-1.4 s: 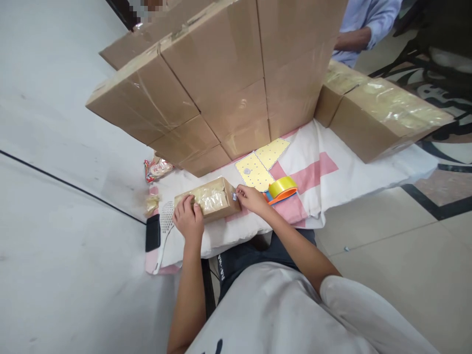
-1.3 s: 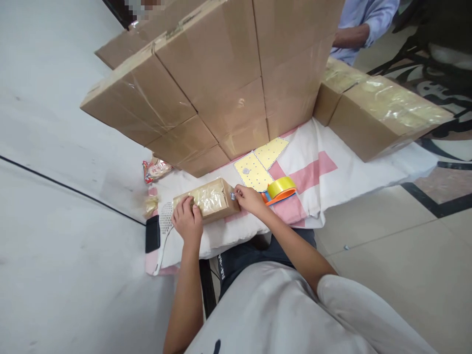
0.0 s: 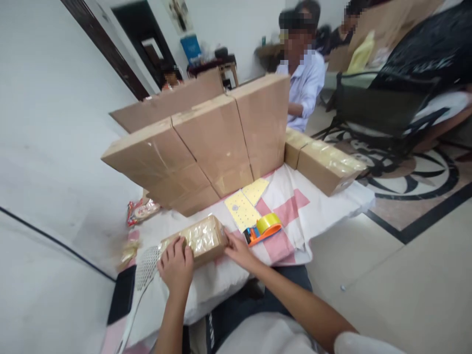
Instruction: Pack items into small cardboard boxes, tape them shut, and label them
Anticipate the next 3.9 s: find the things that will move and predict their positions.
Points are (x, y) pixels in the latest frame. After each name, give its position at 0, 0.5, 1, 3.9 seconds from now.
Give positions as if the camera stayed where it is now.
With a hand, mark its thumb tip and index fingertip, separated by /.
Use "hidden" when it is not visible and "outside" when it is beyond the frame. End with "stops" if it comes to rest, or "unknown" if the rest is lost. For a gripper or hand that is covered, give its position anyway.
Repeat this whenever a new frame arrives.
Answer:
small taped cardboard box: (195, 243) (192, 244) (187, 262) hidden
left hand: (186, 246)/(184, 236) (186, 249)/(184, 239) (182, 266)/(182, 251) (157, 190)/(156, 189)
right hand: (224, 249)/(221, 228) (219, 264)/(222, 233) (224, 276)/(218, 229) (300, 213)/(311, 204)

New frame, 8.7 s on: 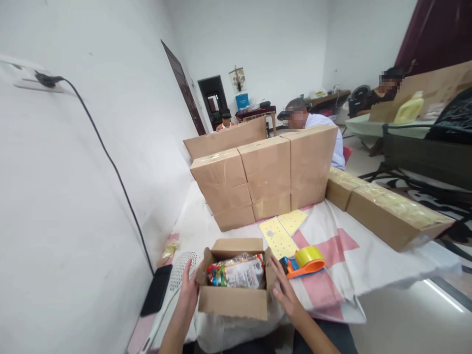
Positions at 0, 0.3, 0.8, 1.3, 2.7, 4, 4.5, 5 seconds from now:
orange and blue tape dispenser with yellow tape: (304, 263) (304, 263) (304, 263) (304, 263) (299, 255) (316, 265) (312, 259) (308, 254)
right hand: (271, 285)/(266, 263) (262, 268)/(254, 260) (261, 270)/(261, 244) (262, 264)/(259, 249) (299, 248)/(298, 252) (334, 246)/(328, 262) unknown

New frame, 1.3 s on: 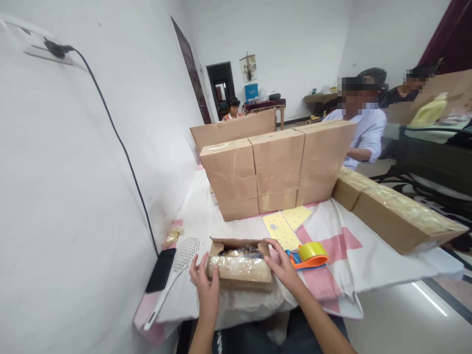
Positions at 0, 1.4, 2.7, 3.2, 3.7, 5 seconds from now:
orange and blue tape dispenser with yellow tape: (308, 256) (304, 250) (322, 261) (317, 255) (313, 250) (294, 245)
left hand: (213, 265)/(207, 254) (243, 281)/(237, 257) (303, 304)/(304, 313) (294, 311)/(292, 324) (272, 299)/(272, 297) (259, 296)/(258, 281)
right hand: (266, 256)/(264, 241) (303, 244)/(301, 247) (343, 244)/(333, 259) unknown

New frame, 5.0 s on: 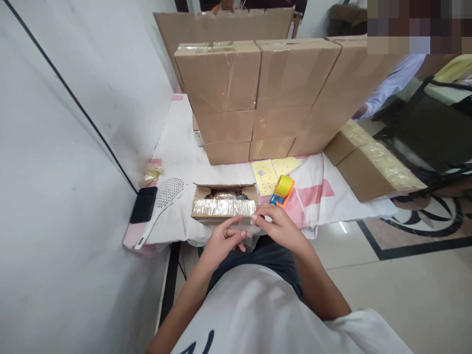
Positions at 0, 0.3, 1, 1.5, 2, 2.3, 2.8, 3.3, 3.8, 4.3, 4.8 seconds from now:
small cardboard box with flaps: (224, 204) (224, 204) (227, 203) (224, 204) (231, 202) (231, 202) (226, 206) (227, 209) (227, 205) (220, 207) (213, 202)
left hand: (248, 230)/(246, 218) (232, 224)/(231, 211) (221, 203)/(217, 190) (225, 213)/(219, 199) (214, 222)/(212, 210) (211, 220)/(211, 207) (204, 229)/(211, 217) (204, 228)/(209, 221) (204, 222)/(207, 214) (206, 225)/(202, 218) (208, 220)/(202, 209)
right hand: (253, 217)/(252, 226) (257, 206)/(261, 220) (265, 205)/(276, 225) (207, 186)/(214, 196) (204, 193)/(209, 197) (203, 195)/(208, 196) (222, 183)/(226, 177) (286, 175)/(288, 175) (284, 186)/(296, 175) (286, 182)/(291, 173) (337, 208)/(338, 205)

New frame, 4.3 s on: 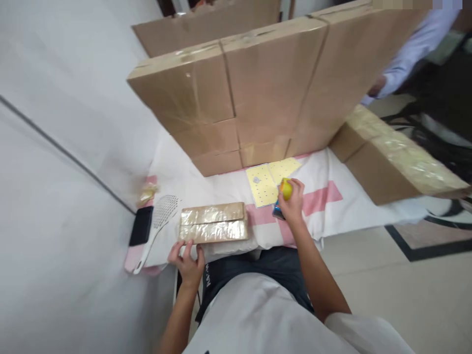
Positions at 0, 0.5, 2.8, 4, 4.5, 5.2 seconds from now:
small cardboard box with flaps: (214, 223) (210, 219) (214, 216) (217, 214) stops
left hand: (197, 247)/(191, 242) (200, 241)/(191, 232) (205, 236)/(197, 227) (204, 233)/(196, 227) (204, 233)/(197, 226) (198, 243)/(198, 235)
right hand: (280, 192)/(284, 181) (343, 219)/(345, 214) (414, 203)/(410, 211) unknown

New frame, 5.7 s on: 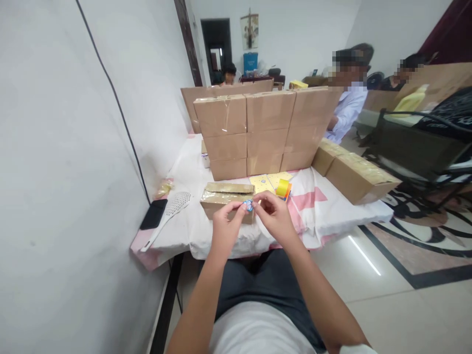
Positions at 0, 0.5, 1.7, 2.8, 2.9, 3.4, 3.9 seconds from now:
small blue and white sticker: (249, 206) (245, 208) (263, 197) (294, 205) (293, 205) (289, 204) (281, 210)
small white sticker piece: hidden hidden (247, 179) (265, 180) (265, 181) (264, 181) (260, 184)
left hand: (246, 204)/(248, 206) (242, 208)/(246, 211) (244, 178)/(244, 184) (265, 182)/(264, 180) (266, 183)/(264, 181) (264, 182)/(263, 177) (270, 183)/(266, 181)
right hand: (252, 203)/(252, 201) (249, 211)/(243, 208) (265, 199)/(268, 199) (295, 205)/(299, 204) (295, 206)/(299, 205) (291, 206)/(295, 204) (282, 212)/(285, 210)

